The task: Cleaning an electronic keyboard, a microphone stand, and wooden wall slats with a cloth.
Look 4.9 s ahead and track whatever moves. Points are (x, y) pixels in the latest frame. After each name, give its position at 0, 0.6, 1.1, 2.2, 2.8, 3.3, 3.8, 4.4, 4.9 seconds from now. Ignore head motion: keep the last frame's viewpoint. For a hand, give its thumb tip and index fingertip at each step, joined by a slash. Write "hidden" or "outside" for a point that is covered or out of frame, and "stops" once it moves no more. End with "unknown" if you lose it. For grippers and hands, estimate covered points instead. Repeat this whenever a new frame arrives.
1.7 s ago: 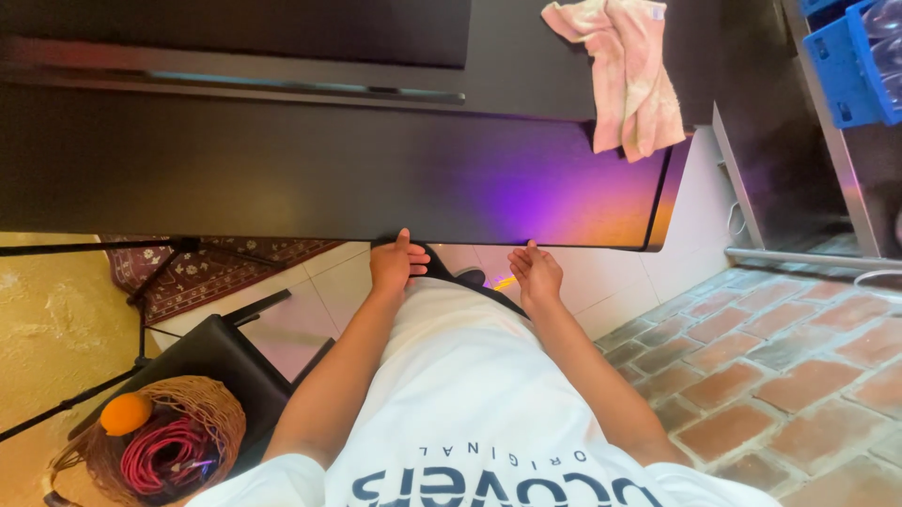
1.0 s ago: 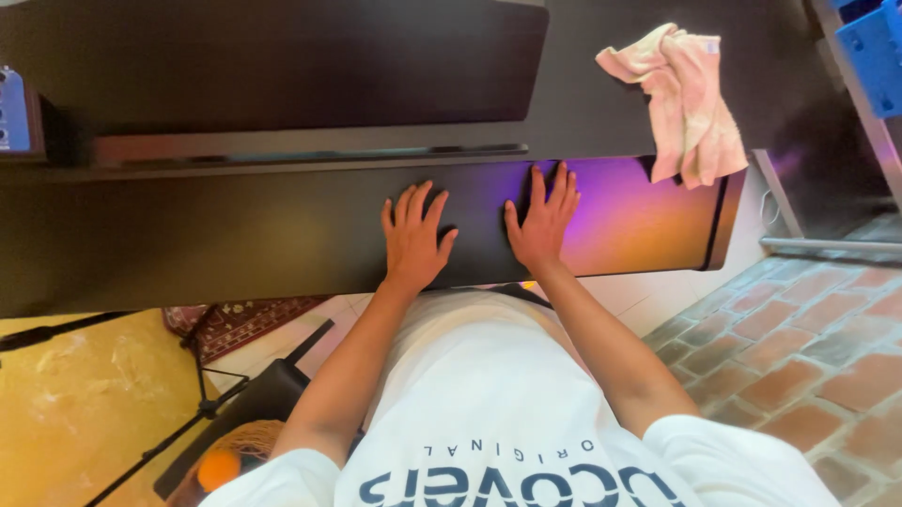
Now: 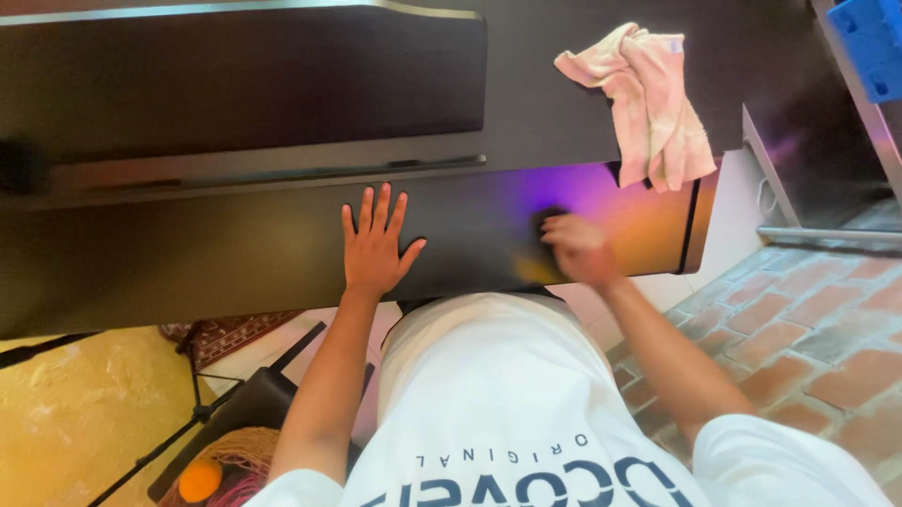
cream cleaning cloth: (648, 101) (592, 91) (554, 127) (318, 226) (229, 259) (235, 269) (243, 268) (242, 265) (239, 258)
black boom microphone stand: (186, 338) (186, 338) (186, 338) (186, 338) (186, 338) (186, 338) (186, 338) outside outside
left hand: (421, 241)/(401, 194) (397, 238)/(369, 209) (409, 247)/(372, 222) (252, 311)/(198, 285) (256, 312)/(207, 281) (40, 402)/(12, 411) outside outside outside
right hand: (560, 234)/(550, 233) (594, 86)/(602, 47) (558, 113)/(550, 93) (331, 246)/(305, 224) (251, 297)/(217, 278) (271, 295)/(240, 295) (277, 292)/(252, 293) (274, 287)/(252, 290) (269, 279)/(247, 282)

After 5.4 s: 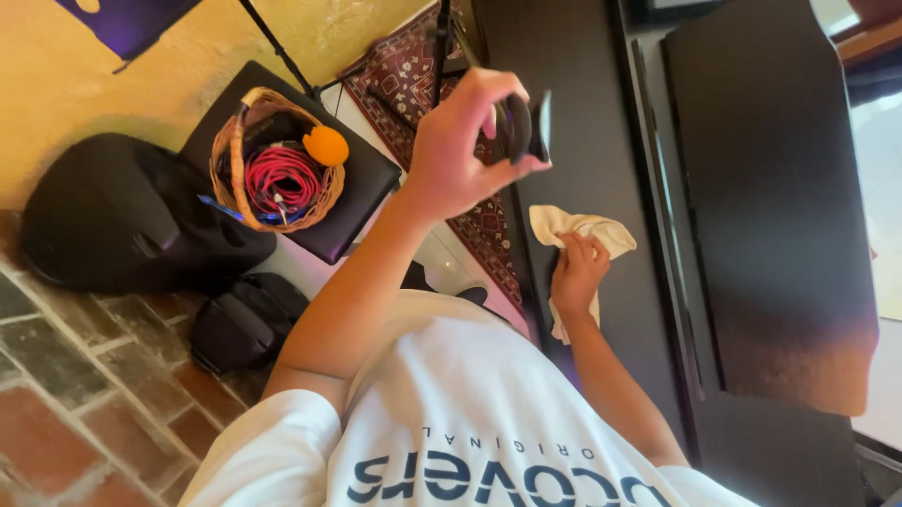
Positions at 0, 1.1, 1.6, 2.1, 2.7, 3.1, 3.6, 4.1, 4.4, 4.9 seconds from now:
cream cleaning cloth: (582, 237) (469, 66) (457, 112) (471, 142) (432, 173) (420, 165) (442, 153) (449, 121) (448, 126) (444, 142)
black boom microphone stand: (479, 70) (450, 38) (460, 73) (476, 77) (469, 96) (470, 91) (472, 67) (467, 120) (465, 128) (467, 76)
left hand: (547, 160)/(521, 90) (474, 113)/(473, 80) (492, 157)/(484, 103) (490, 159)/(465, 76) (524, 245)/(521, 219) (510, 211)/(513, 202) (499, 214)/(505, 211) (473, 141)/(487, 196) (490, 160)/(481, 194) (494, 167)/(476, 194)
right hand: (563, 250)/(559, 234) (462, 144)/(498, 97) (463, 149)/(466, 157) (525, 194)/(526, 132) (463, 211)/(453, 182) (434, 188)/(448, 178) (441, 142)/(454, 135) (444, 109)/(460, 102) (444, 111)/(456, 106) (444, 131)/(456, 126)

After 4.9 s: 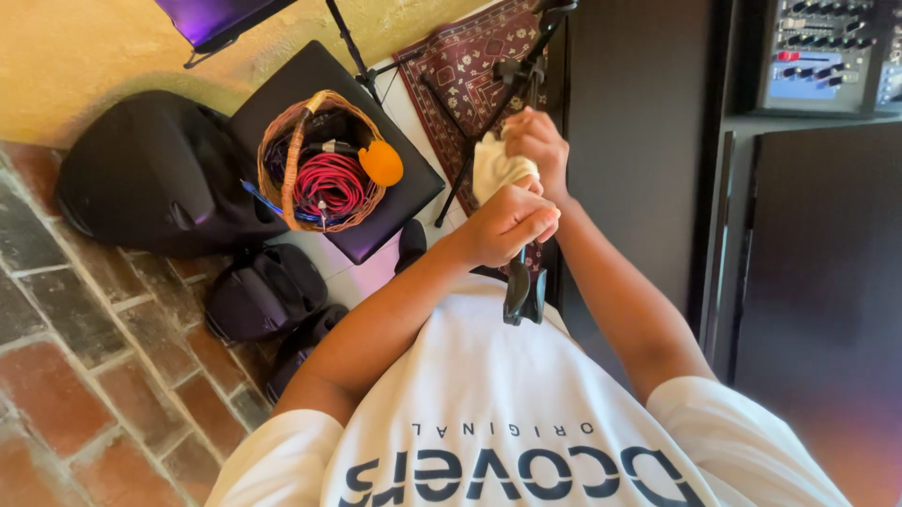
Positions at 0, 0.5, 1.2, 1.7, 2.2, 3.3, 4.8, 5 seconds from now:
cream cleaning cloth: (499, 168) (491, 182) (498, 204) (504, 172) (500, 167) (496, 139) (554, 90) (566, 85)
black boom microphone stand: (531, 101) (540, 121) (540, 122) (531, 96) (534, 91) (522, 64) (526, 166) (537, 162)
left hand: (554, 216)/(530, 238) (508, 271)/(575, 248) (493, 295)/(544, 274) (547, 211)/(532, 236) (538, 206)/(519, 234) (478, 169)/(531, 195) (519, 309)/(509, 267) (504, 327)/(525, 264)
right hand: (500, 156)/(514, 151) (500, 185)/(511, 177) (496, 206)/(513, 196) (501, 164)/(513, 163) (496, 165)/(511, 158) (495, 138)/(504, 129) (522, 115)/(566, 29) (559, 57)/(579, 55)

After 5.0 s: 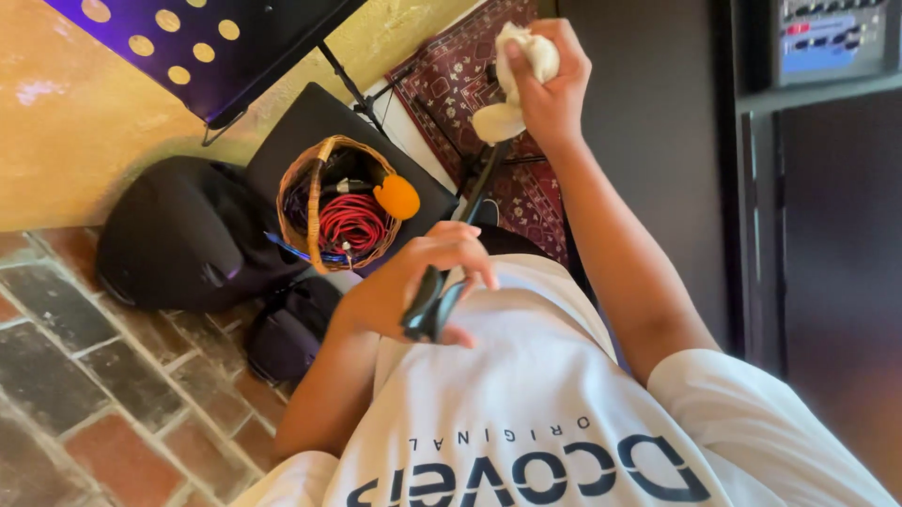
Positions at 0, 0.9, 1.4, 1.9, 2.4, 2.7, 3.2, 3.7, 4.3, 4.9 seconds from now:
cream cleaning cloth: (517, 77) (565, 69) (540, 95) (521, 114) (525, 110) (527, 107) (532, 101) (523, 120) (517, 143) (529, 168)
black boom microphone stand: (482, 180) (484, 177) (484, 185) (490, 187) (492, 183) (493, 177) (496, 171) (510, 149) (509, 155) (513, 158)
left hand: (475, 352)/(488, 284) (570, 59)/(571, 35) (561, 64)/(552, 46) (543, 79)/(542, 73) (551, 68)/(547, 55) (547, 71)/(545, 68) (548, 73)/(555, 47) (550, 68)/(555, 56) (551, 70)/(559, 58) (561, 73)/(571, 60)
right hand: (504, 51)/(525, 44) (539, 77)/(545, 33) (503, 106)/(506, 90) (496, 118)/(503, 92) (489, 113)/(496, 101) (490, 126)/(493, 107) (500, 103)/(509, 74) (497, 130)/(500, 105) (507, 100)/(510, 91) (511, 100)/(502, 115)

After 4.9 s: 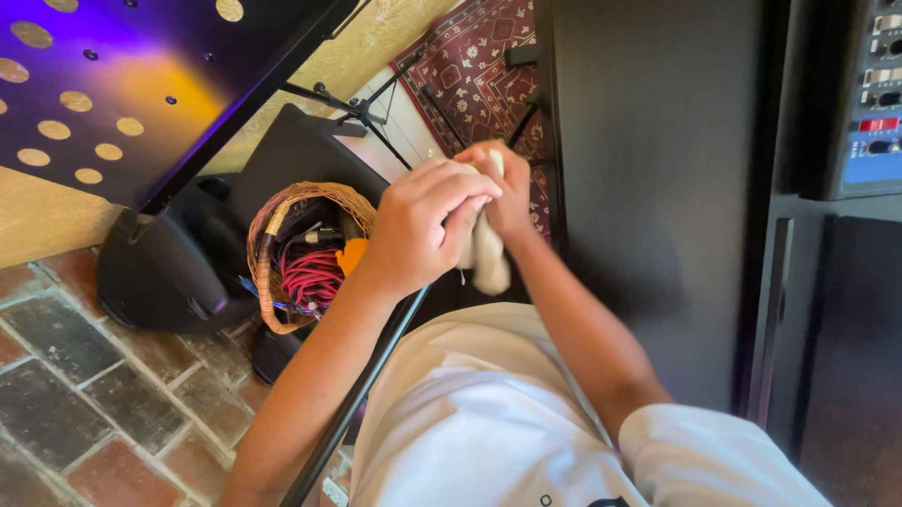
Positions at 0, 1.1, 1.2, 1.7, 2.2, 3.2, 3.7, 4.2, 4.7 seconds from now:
cream cleaning cloth: (486, 232) (485, 210) (490, 205) (484, 208) (489, 212) (491, 209) (478, 213) (478, 198) (480, 197)
black boom microphone stand: (413, 306) (420, 316) (424, 317) (427, 315) (433, 313) (435, 312) (450, 268) (449, 259) (450, 256)
left hand: (482, 197)/(491, 187) (483, 194)/(499, 170) (483, 196)/(501, 171) (481, 196)/(499, 172) (493, 202)/(504, 182) (499, 203)/(513, 174) (472, 191)/(505, 180) (459, 218)/(462, 195) (461, 219)/(460, 201)
right hand: (469, 156)/(461, 169) (450, 193)/(461, 180) (447, 193)/(461, 178) (449, 188)/(456, 176) (452, 194)/(468, 176) (455, 188)/(468, 178) (447, 177)/(453, 168) (450, 182)/(473, 178) (446, 186)/(472, 179)

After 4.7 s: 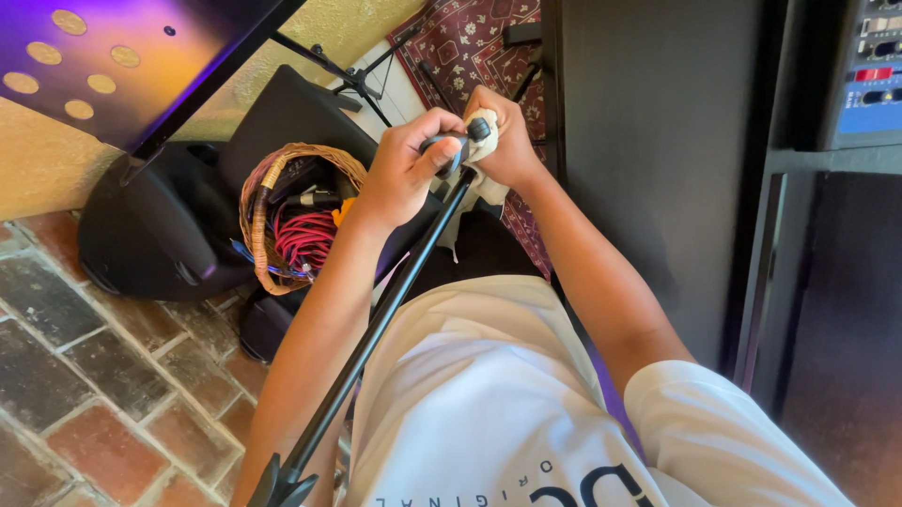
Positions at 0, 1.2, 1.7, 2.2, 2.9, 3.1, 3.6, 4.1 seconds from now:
cream cleaning cloth: (482, 145) (481, 147) (485, 138) (490, 157) (474, 214) (474, 213) (495, 157) (492, 174)
black boom microphone stand: (454, 201) (454, 204) (456, 204) (434, 244) (444, 245) (445, 238) (439, 238) (441, 244)
left hand: (458, 145)/(459, 137) (462, 153)/(462, 152) (488, 142)/(468, 118) (499, 122)/(496, 98) (501, 137)/(499, 118) (498, 139)/(491, 127) (495, 137)/(493, 127) (493, 133)/(489, 131)
right hand: (448, 136)/(473, 127) (446, 142)/(471, 132) (445, 146)/(471, 132) (453, 134)/(462, 100) (449, 145)/(462, 130) (446, 140)/(460, 126) (458, 148)/(469, 124) (497, 100)/(488, 116)

